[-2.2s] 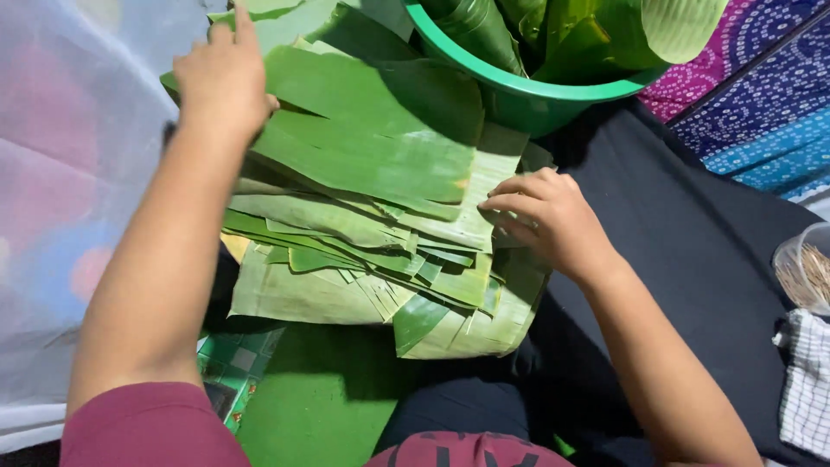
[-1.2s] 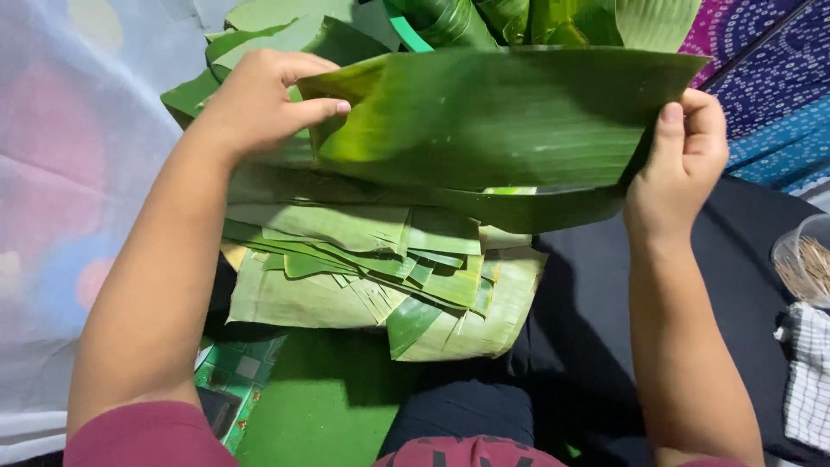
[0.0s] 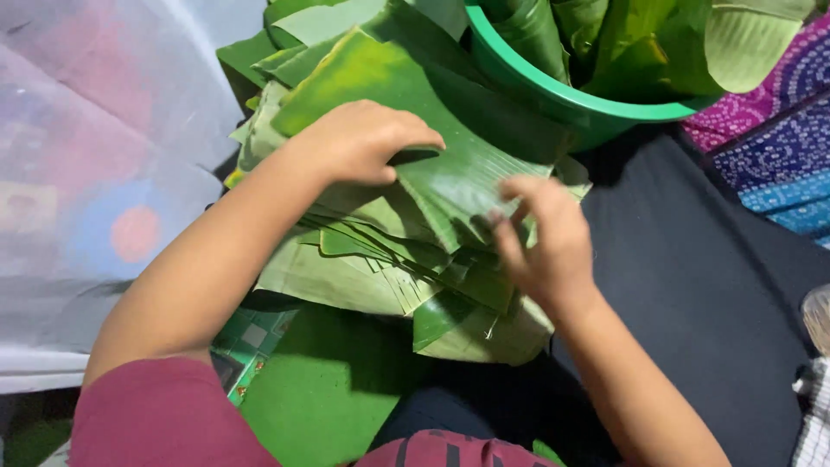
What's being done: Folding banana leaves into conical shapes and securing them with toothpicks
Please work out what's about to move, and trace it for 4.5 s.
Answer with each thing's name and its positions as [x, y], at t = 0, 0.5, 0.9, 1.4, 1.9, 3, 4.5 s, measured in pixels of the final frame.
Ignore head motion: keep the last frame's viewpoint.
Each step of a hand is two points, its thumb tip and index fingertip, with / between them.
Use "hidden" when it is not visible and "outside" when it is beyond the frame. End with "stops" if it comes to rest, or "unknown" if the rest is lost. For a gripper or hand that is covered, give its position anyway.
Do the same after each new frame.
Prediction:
large banana leaf with a yellow patch: [415, 114] [450, 96] [377, 41] [357, 43] [340, 51] hidden [405, 110]
small rectangular banana leaf: hidden hidden hidden hidden hidden [477, 99] [662, 362]
bunch of cut banana leaves: [434, 208] [483, 131] [483, 101] [479, 93] [490, 98] hidden hidden
left hand: [382, 171]/[436, 145] [406, 87]/[439, 68] [414, 91]/[426, 91] [405, 96]/[421, 87] [425, 79]/[435, 68] [362, 32]/[371, 0] [603, 433]/[642, 425]
right hand: [497, 213]/[501, 181] [427, 237]/[416, 204] [489, 173]/[499, 112] [476, 193]/[487, 184] [442, 180]/[436, 145] [606, 56]/[606, 45] [739, 442]/[814, 443]

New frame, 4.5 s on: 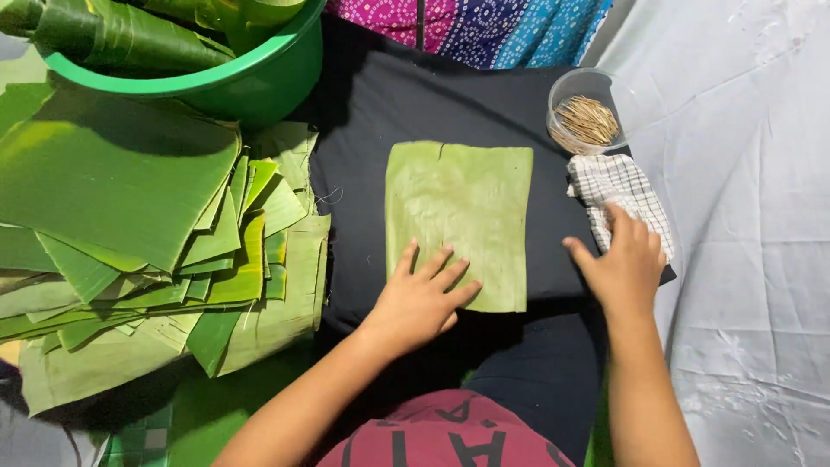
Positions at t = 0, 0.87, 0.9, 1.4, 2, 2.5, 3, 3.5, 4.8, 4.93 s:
small rectangular banana leaf: [459, 226] [457, 197] [457, 194] [445, 200] [446, 211] [452, 205] [450, 215] [456, 198] [456, 222] [454, 221]
white checkered cloth: [617, 205] [458, 262] [460, 260] [483, 223] [489, 175] [488, 228] [493, 181] [445, 231] [452, 167] [460, 155]
left hand: [451, 310]/[474, 284] [444, 311]/[445, 296] [445, 309]/[447, 294] [447, 309]/[466, 276] [446, 312]/[468, 277] [451, 317]/[470, 286] [452, 318]/[468, 287] [463, 327]/[473, 288] [418, 308]/[431, 285] [421, 308]/[434, 289]
right hand: [568, 244]/[609, 207] [453, 264]/[448, 248] [446, 263]/[434, 238] [445, 232]/[434, 195] [452, 183]/[446, 146] [453, 237]/[440, 202] [457, 185]/[452, 149] [421, 256]/[397, 237] [426, 181]/[407, 153] [426, 159]/[417, 133]

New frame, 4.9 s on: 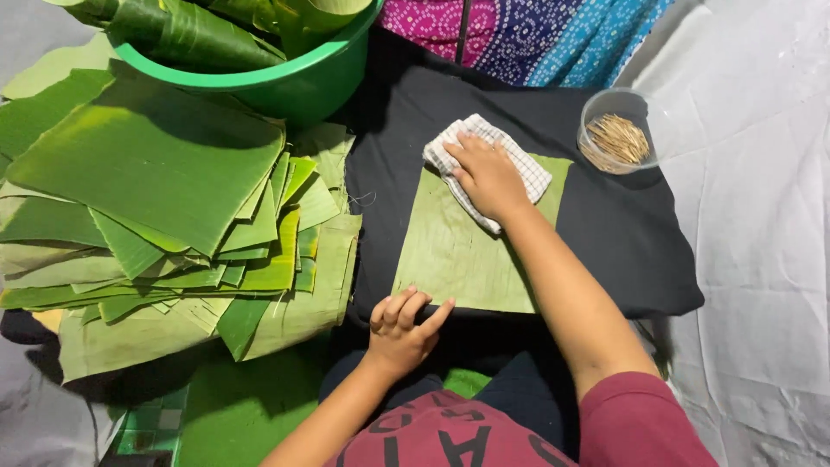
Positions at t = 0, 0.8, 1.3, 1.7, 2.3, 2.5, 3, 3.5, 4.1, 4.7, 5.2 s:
small rectangular banana leaf: [477, 236] [480, 228] [496, 225] [591, 207] [512, 225] [506, 225] [488, 234] [505, 227] [499, 243] [500, 236] [504, 231]
white checkered cloth: [486, 171] [522, 208] [632, 223] [685, 271] [472, 265] [471, 271] [558, 217] [474, 242] [525, 193] [556, 227] [639, 219]
left hand: [437, 319]/[452, 302] [442, 322]/[451, 300] [503, 287]/[515, 275] [484, 225]/[490, 204] [434, 275]/[432, 236] [430, 285]/[424, 258] [434, 285]/[422, 245] [439, 288]/[421, 231] [445, 286]/[429, 240] [447, 284]/[431, 240] [445, 282]/[451, 252]
right hand: [453, 173]/[446, 147] [488, 213]/[476, 181] [651, 242]/[672, 214] [699, 265]/[722, 235] [468, 246]/[464, 220] [426, 275]/[422, 237] [521, 208]/[528, 175] [435, 255]/[424, 215] [482, 184]/[493, 154] [515, 218]/[518, 184] [633, 221]/[621, 194]

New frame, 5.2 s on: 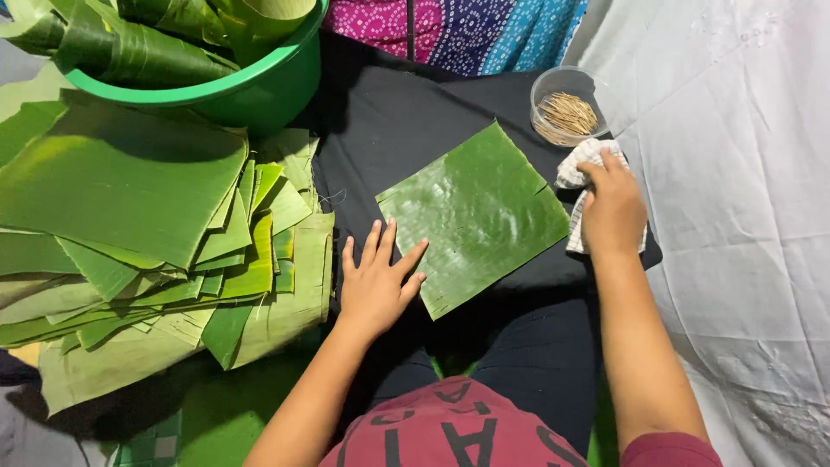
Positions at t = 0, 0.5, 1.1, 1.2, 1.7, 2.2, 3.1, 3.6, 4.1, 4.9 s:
small rectangular banana leaf: [472, 217] [471, 214] [434, 197] [436, 202] [454, 225] [458, 203] [434, 239] [427, 216] [354, 241] [416, 231]
white checkered cloth: [597, 188] [594, 210] stops
left hand: [422, 273]/[424, 244] [415, 273]/[420, 243] [420, 327]/[376, 270] [411, 320]/[389, 270] [390, 231]/[381, 183] [406, 137]/[364, 100] [383, 279]/[365, 225] [419, 317]/[404, 253] [325, 300]/[380, 256] [313, 248]/[375, 226]
right hand: [594, 192]/[579, 168] [418, 354]/[415, 257] [538, 264]/[499, 236] [548, 265]/[514, 231] [505, 351]/[539, 290] [454, 281]/[447, 257] [417, 326]/[400, 278] [394, 319]/[396, 237] [428, 322]/[380, 312] [501, 302]/[452, 258]

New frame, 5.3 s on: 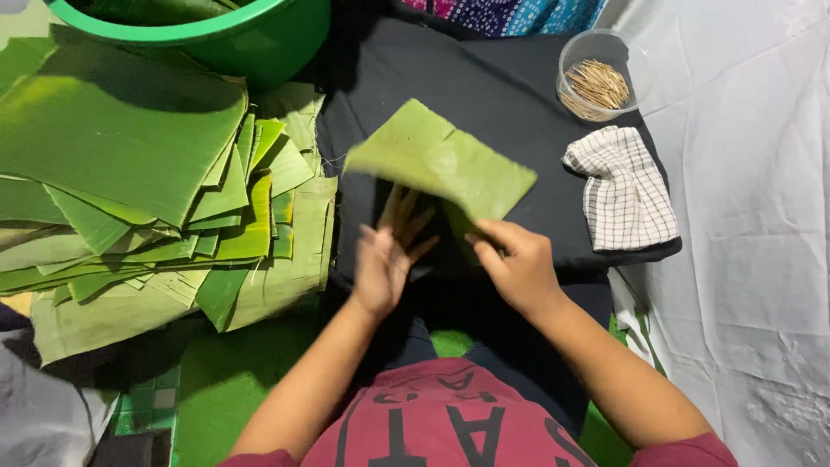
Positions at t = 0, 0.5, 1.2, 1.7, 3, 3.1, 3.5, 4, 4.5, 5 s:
small rectangular banana leaf: [441, 166] [470, 197] [457, 209] [441, 204] [507, 225] [522, 235] [529, 248] [527, 254] [509, 277] [470, 257]
left hand: [359, 219]/[401, 187] [411, 254]/[416, 205] [407, 236]/[425, 206] [386, 219]/[415, 184] [404, 244]/[445, 215] [417, 252]/[457, 229] [434, 280]/[465, 274] [429, 298]/[459, 287] [413, 301]/[439, 196] [391, 233]/[418, 203]
right hand: [474, 245]/[475, 224] [421, 242]/[434, 216] [440, 194]/[446, 198] [428, 222]/[435, 208] [494, 202]/[483, 219] [498, 202]/[487, 218] [512, 201]/[504, 211] [521, 208]/[518, 213] [506, 226]/[507, 234] [532, 229]/[522, 218]

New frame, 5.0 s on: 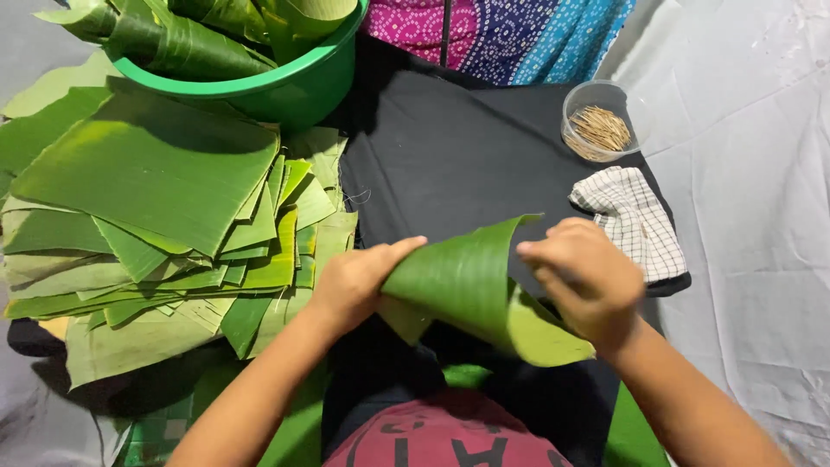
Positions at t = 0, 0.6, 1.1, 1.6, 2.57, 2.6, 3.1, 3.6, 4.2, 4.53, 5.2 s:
small rectangular banana leaf: [473, 288] [483, 300] [493, 299] [491, 304] [479, 307] [476, 305] [479, 285] [473, 302] [439, 232] [424, 204] [439, 227]
left hand: [399, 265]/[423, 237] [410, 261]/[436, 261] [418, 264]/[439, 256] [466, 354]/[465, 279] [410, 348]/[466, 311] [410, 340]/[464, 310] [432, 334]/[447, 271] [421, 319]/[446, 294] [407, 278]/[436, 285] [413, 265]/[441, 250] [466, 278]/[460, 207]
right hand: [531, 261]/[521, 250] [505, 291]/[472, 234] [491, 319]/[458, 267] [493, 343]/[459, 305] [549, 338]/[518, 335] [554, 329]/[517, 327] [520, 320]/[485, 327] [535, 346]/[555, 346] [491, 281]/[484, 225] [435, 301]/[437, 270] [479, 284]/[488, 280]

